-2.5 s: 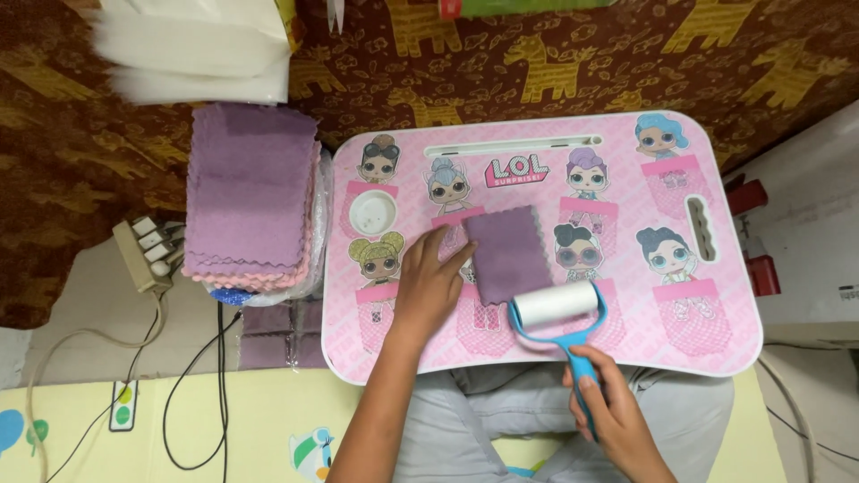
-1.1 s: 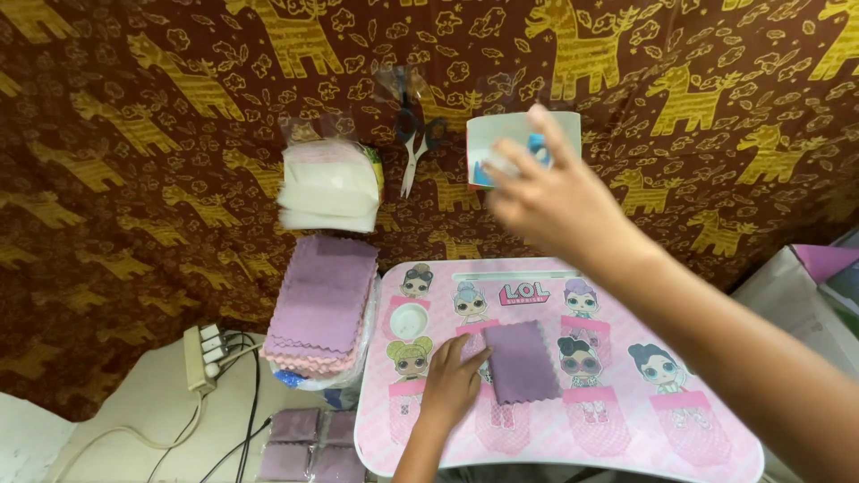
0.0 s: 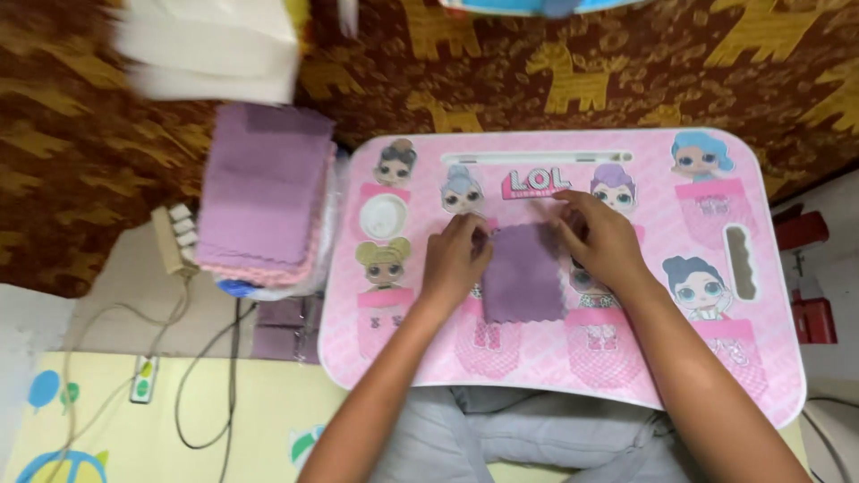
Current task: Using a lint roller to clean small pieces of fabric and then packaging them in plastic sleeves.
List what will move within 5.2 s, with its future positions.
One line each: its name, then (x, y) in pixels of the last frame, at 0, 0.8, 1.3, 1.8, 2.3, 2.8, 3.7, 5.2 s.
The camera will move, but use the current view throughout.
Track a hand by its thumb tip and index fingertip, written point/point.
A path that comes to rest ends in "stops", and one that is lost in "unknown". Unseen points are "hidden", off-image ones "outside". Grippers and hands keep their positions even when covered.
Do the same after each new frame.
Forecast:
blue lint roller with white roll: (553, 5) (553, 5) (553, 5) (553, 5) (553, 5) (553, 5) (553, 5) (548, 314)
small purple cloth with scalloped edges: (523, 272) (520, 252) (525, 249) (529, 247) (526, 249) (525, 253) (509, 283) (512, 292)
left hand: (491, 245)/(486, 229) (486, 225)/(493, 216) (492, 235)/(499, 223) (495, 258)/(500, 248) (491, 270)/(498, 260) (498, 265)/(486, 244) (492, 237)/(495, 235) (500, 249)/(502, 247)
right hand: (557, 222)/(558, 194) (555, 225)/(554, 209) (558, 234)/(554, 221) (566, 256)/(556, 248) (566, 265)/(554, 256) (564, 256)/(554, 247) (575, 215)/(562, 216) (590, 382)/(575, 359)

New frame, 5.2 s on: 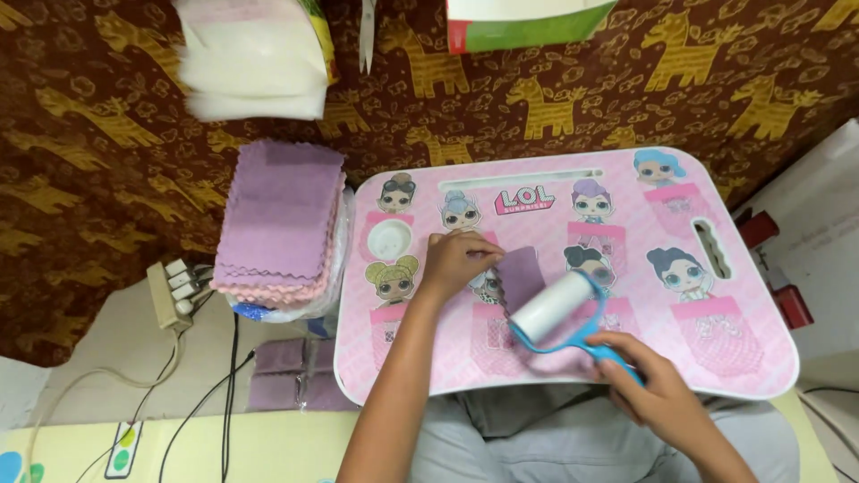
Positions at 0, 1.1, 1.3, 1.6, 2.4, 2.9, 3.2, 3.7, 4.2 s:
blue lint roller with white roll: (554, 310) (512, 276) (532, 287) (546, 281) (522, 269) (544, 278) (507, 269) (532, 273) (566, 302)
left hand: (501, 257)/(503, 255) (497, 253)/(504, 250) (496, 256)/(501, 247) (497, 255)/(501, 247) (495, 255)/(492, 232) (493, 259)/(489, 236) (489, 258)/(488, 235) (492, 257)/(490, 239) (494, 254)/(493, 242)
right hand: (604, 362)/(586, 345) (563, 303)/(545, 294) (585, 313)/(568, 306) (600, 307)/(583, 299) (580, 281)/(562, 279) (607, 284)/(586, 285) (569, 271)/(548, 273) (592, 279)/(571, 280) (614, 357)/(597, 330)

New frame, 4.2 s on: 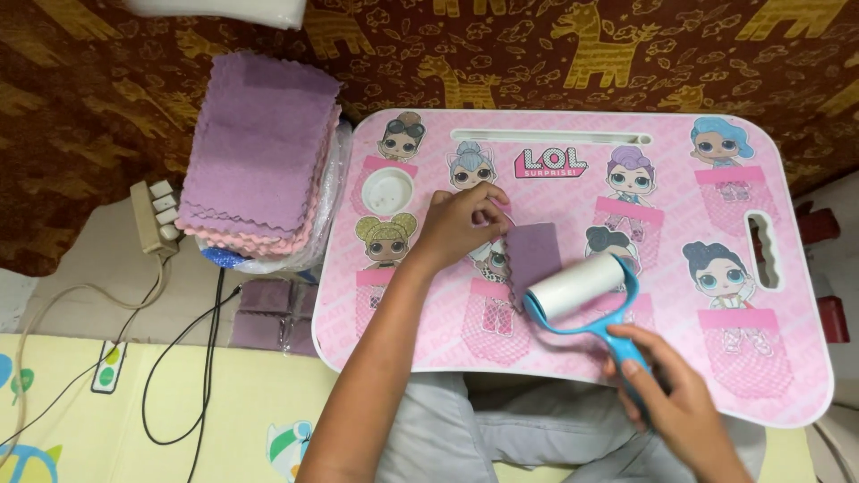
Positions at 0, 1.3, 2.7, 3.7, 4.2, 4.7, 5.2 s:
blue lint roller with white roll: (578, 290) (561, 247) (521, 246) (569, 299) (558, 253) (551, 246) (574, 314)
right hand: (623, 363)/(609, 329) (601, 315)/(589, 284) (597, 263)/(566, 255) (599, 382)/(591, 341) (570, 327)/(570, 292) (571, 317)/(569, 283) (615, 397)/(606, 356)

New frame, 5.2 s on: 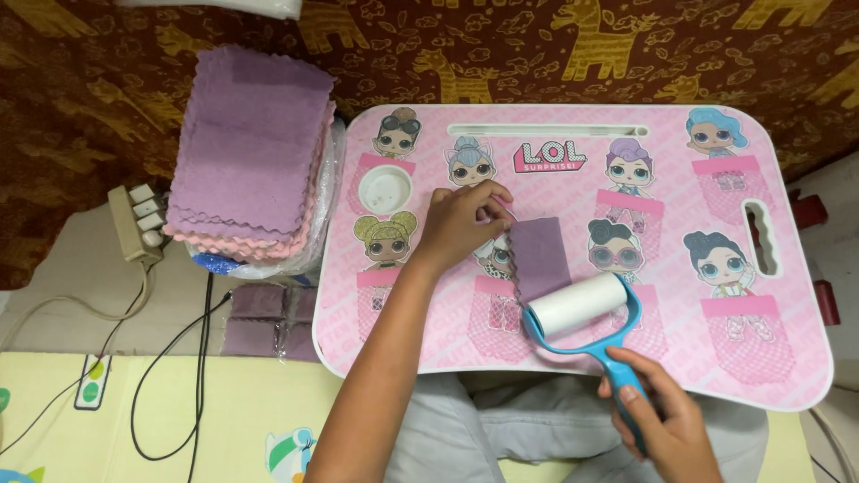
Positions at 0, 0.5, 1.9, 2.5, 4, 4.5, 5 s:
blue lint roller with white roll: (578, 307) (532, 239) (537, 246) (563, 221) (565, 261) (535, 249) (569, 266)
right hand: (624, 388)/(612, 347) (607, 264)/(577, 256) (601, 284)/(577, 270) (584, 287)/(577, 253) (639, 292)/(609, 280) (597, 300)/(574, 276) (589, 341)/(583, 302)

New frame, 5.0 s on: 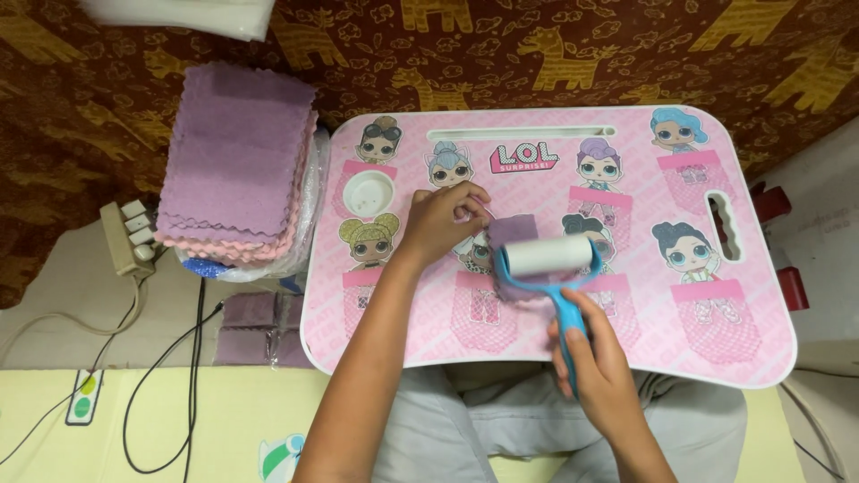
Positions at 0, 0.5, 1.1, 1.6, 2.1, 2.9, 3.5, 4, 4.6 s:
blue lint roller with white roll: (549, 258) (552, 263) (635, 232) (646, 234) (650, 232) (605, 259) (539, 239) (576, 293) (519, 242)
small purple cloth with scalloped edges: (515, 239) (515, 239) (536, 260) (531, 279) (571, 271) (537, 286) (538, 269) stops
left hand: (487, 220)/(488, 208) (487, 220)/(488, 209) (510, 230)/(521, 205) (491, 261)/(507, 237) (529, 259)/(527, 239) (470, 270)/(506, 248) (480, 233)/(503, 195) (506, 241)/(495, 225) (491, 226)/(490, 218)
right hand: (570, 328)/(564, 292) (573, 335)/(567, 298) (647, 310)/(647, 275) (647, 314)/(649, 279) (651, 311)/(655, 276) (649, 340)/(638, 302) (574, 303)/(561, 271) (636, 361)/(615, 326) (596, 256)/(568, 251)

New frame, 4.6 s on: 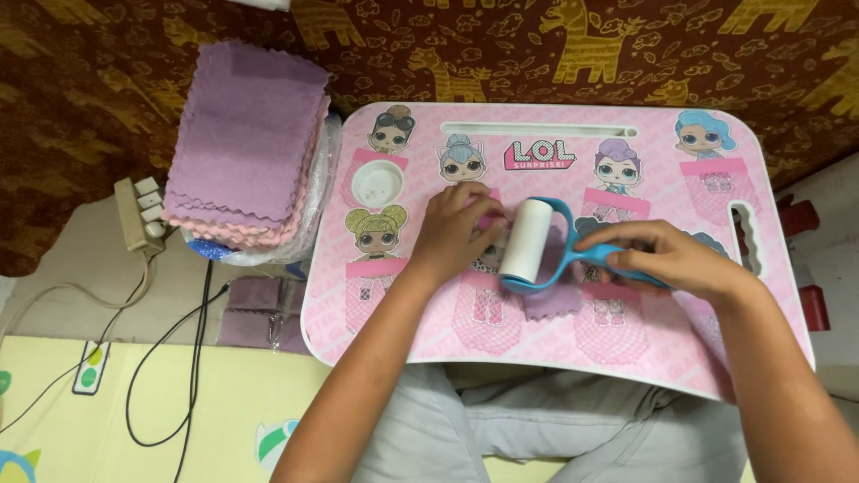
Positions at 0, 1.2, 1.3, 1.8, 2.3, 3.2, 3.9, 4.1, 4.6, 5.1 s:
blue lint roller with white roll: (529, 241) (578, 290) (566, 258) (582, 310) (555, 231) (534, 244) (531, 239) (572, 266) (558, 221) (580, 304)
left hand: (501, 223)/(501, 215) (517, 242)/(511, 224) (508, 232)/(506, 219) (517, 239)/(501, 217) (493, 216)/(496, 209) (508, 232)/(511, 217) (503, 229)/(515, 216) (511, 243)/(515, 230) (497, 236)/(506, 217) (511, 239)/(518, 228)
right hand: (607, 261)/(578, 254) (609, 371)/(602, 330) (589, 334)/(585, 297) (609, 399)/(605, 354) (581, 298)/(570, 267) (611, 264)/(581, 258) (599, 269)/(572, 260) (638, 321)/(614, 296) (582, 290)/(573, 256) (602, 393)/(599, 347)

